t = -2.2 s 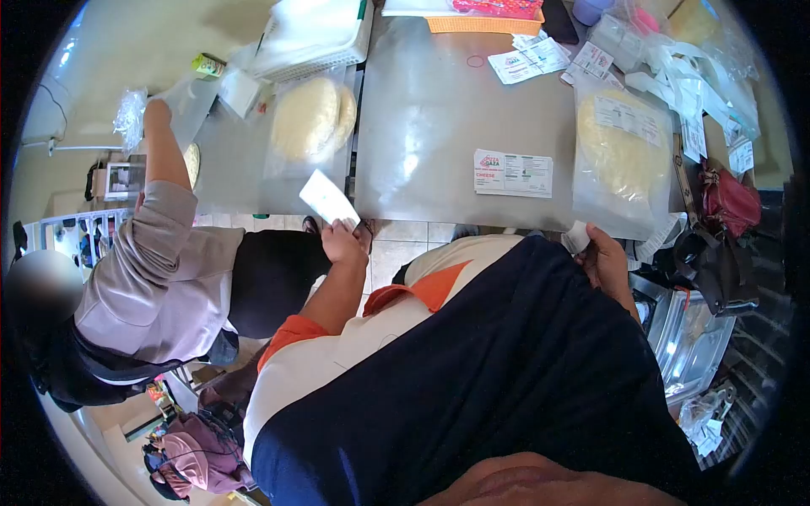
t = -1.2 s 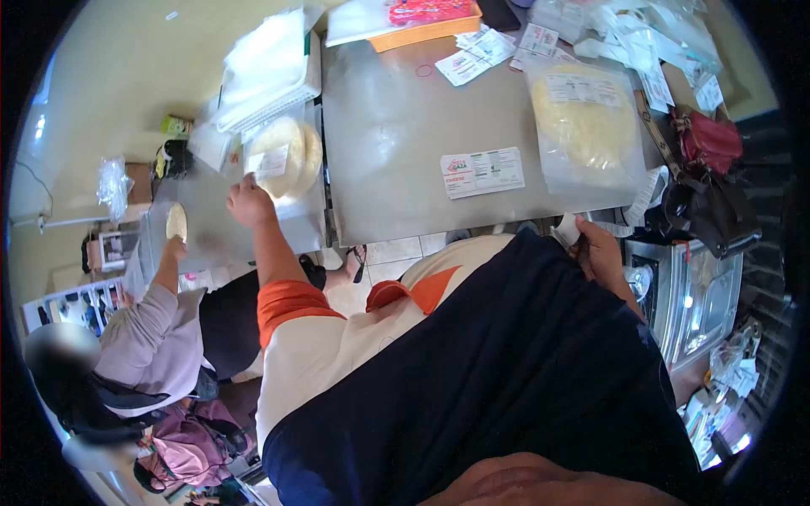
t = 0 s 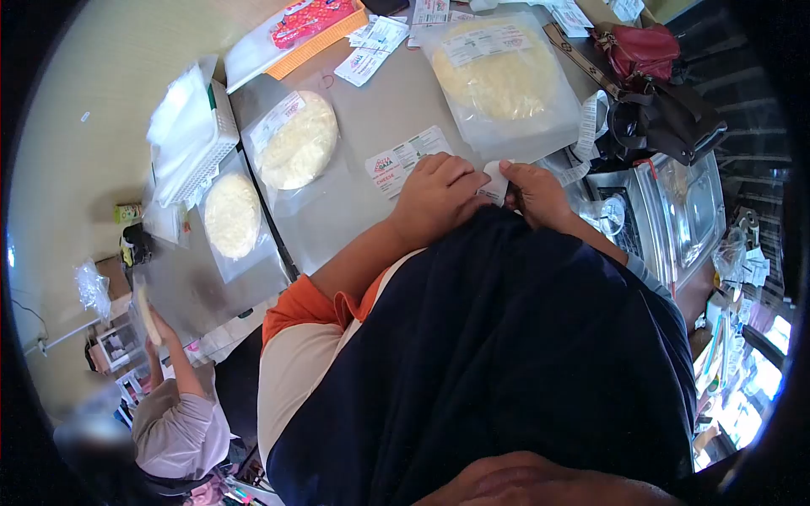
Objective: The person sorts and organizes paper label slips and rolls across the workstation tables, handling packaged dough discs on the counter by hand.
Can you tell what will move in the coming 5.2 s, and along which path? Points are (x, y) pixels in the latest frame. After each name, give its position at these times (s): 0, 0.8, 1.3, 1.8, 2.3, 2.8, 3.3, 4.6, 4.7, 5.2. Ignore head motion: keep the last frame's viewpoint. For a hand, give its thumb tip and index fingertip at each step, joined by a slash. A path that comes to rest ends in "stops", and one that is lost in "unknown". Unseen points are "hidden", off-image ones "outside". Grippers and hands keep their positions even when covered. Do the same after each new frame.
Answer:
printed label slip: (409, 161) (409, 161) (414, 160) (415, 159) (415, 159) (409, 154) (413, 156) (273, 287) (260, 286) (254, 286)
left hand: (481, 200)/(486, 181) (466, 202)/(470, 192) (398, 168)/(395, 171) (406, 170)/(399, 172) (407, 174)/(383, 156) (378, 164)/(368, 154) (398, 173)/(382, 156) (270, 297)/(274, 299) (261, 295)/(265, 300) (255, 291)/(256, 291)
right hand: (503, 163)/(504, 189) (501, 159)/(500, 190) (511, 160)/(505, 187) (515, 164)/(511, 190) (517, 166)/(514, 190) (514, 167)/(514, 195) (508, 166)/(503, 187) (500, 162)/(493, 180) stops

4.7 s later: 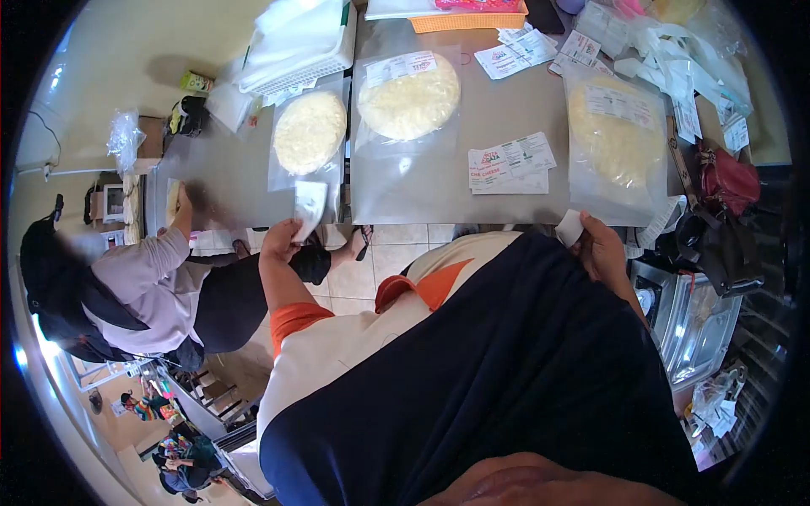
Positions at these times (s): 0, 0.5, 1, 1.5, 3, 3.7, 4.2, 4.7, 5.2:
white sticker strip: (570, 228) (575, 231) (573, 234) (573, 237) (574, 234) (583, 240) (580, 231) (588, 232) (583, 225)
printed label slip: (308, 210) (304, 207) (303, 194) (294, 196) (298, 150) (415, 73) (411, 62) stops
bagged dough disc: (310, 133) (310, 133) (310, 133) (310, 133) (303, 133) (408, 84) stops
left hand: (301, 219)/(302, 225) (300, 212)/(300, 214) (294, 203)/(296, 203) (288, 203)/(290, 205) (266, 146)/(266, 138) (361, 76)/(373, 68) (563, 230)/(573, 209) (567, 245)/(579, 236) (563, 231)/(572, 226)
right hand: (586, 210)/(574, 223) (593, 216)/(579, 224) (593, 219)/(580, 226) (591, 222)/(578, 231) (590, 219)/(576, 222) (603, 228)/(588, 235) (606, 220)/(583, 226) (607, 217)/(581, 213) (605, 213)/(583, 209)

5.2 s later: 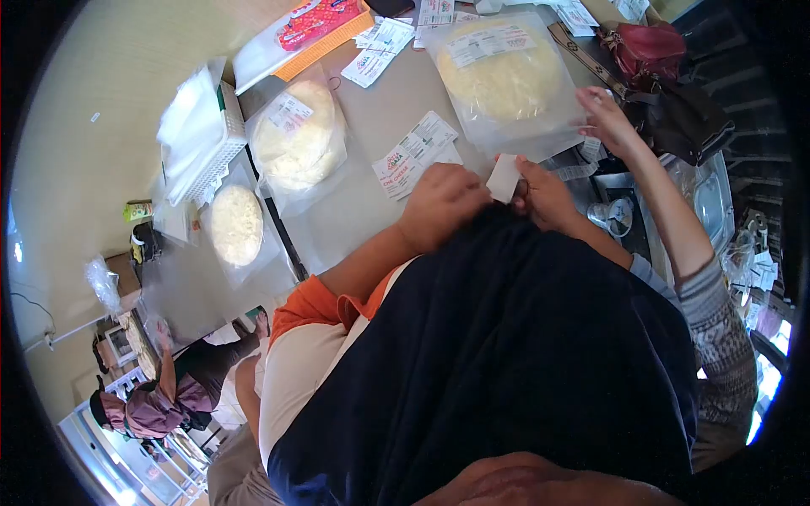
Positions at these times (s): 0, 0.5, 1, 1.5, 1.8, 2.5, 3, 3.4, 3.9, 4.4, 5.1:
white sticker strip: (504, 178) (505, 183) (504, 183) (504, 188) (504, 191) (494, 183) (467, 170) (462, 171) (469, 168) (467, 175) (475, 173)
printed label slip: (416, 147) (422, 143) (422, 142) (422, 142) (424, 142) (419, 142) (417, 162) (418, 161) (420, 164) (430, 168) (361, 169)
printed label slip: hidden hidden hidden hidden hidden hidden hidden (427, 161) (431, 165) (434, 169) (443, 155)
left hand: (476, 198)/(481, 189) (417, 157)/(413, 159) (423, 155)/(413, 158) (422, 159)/(404, 158) (413, 166)/(389, 145) (396, 150)/(395, 149) (392, 164)/(395, 167) (400, 172)/(397, 171) (395, 167)/(403, 169) (408, 171)/(419, 176) (365, 184)/(366, 180)
right hand: (520, 155)/(496, 163) (521, 158)/(499, 171) (517, 159)/(509, 179) (517, 163)/(512, 186) (517, 169)/(512, 192) (497, 174)/(502, 191) (467, 143)/(454, 156) (463, 143)/(446, 154) (472, 137)/(455, 139) (452, 151)/(441, 154) (464, 145)/(460, 144)

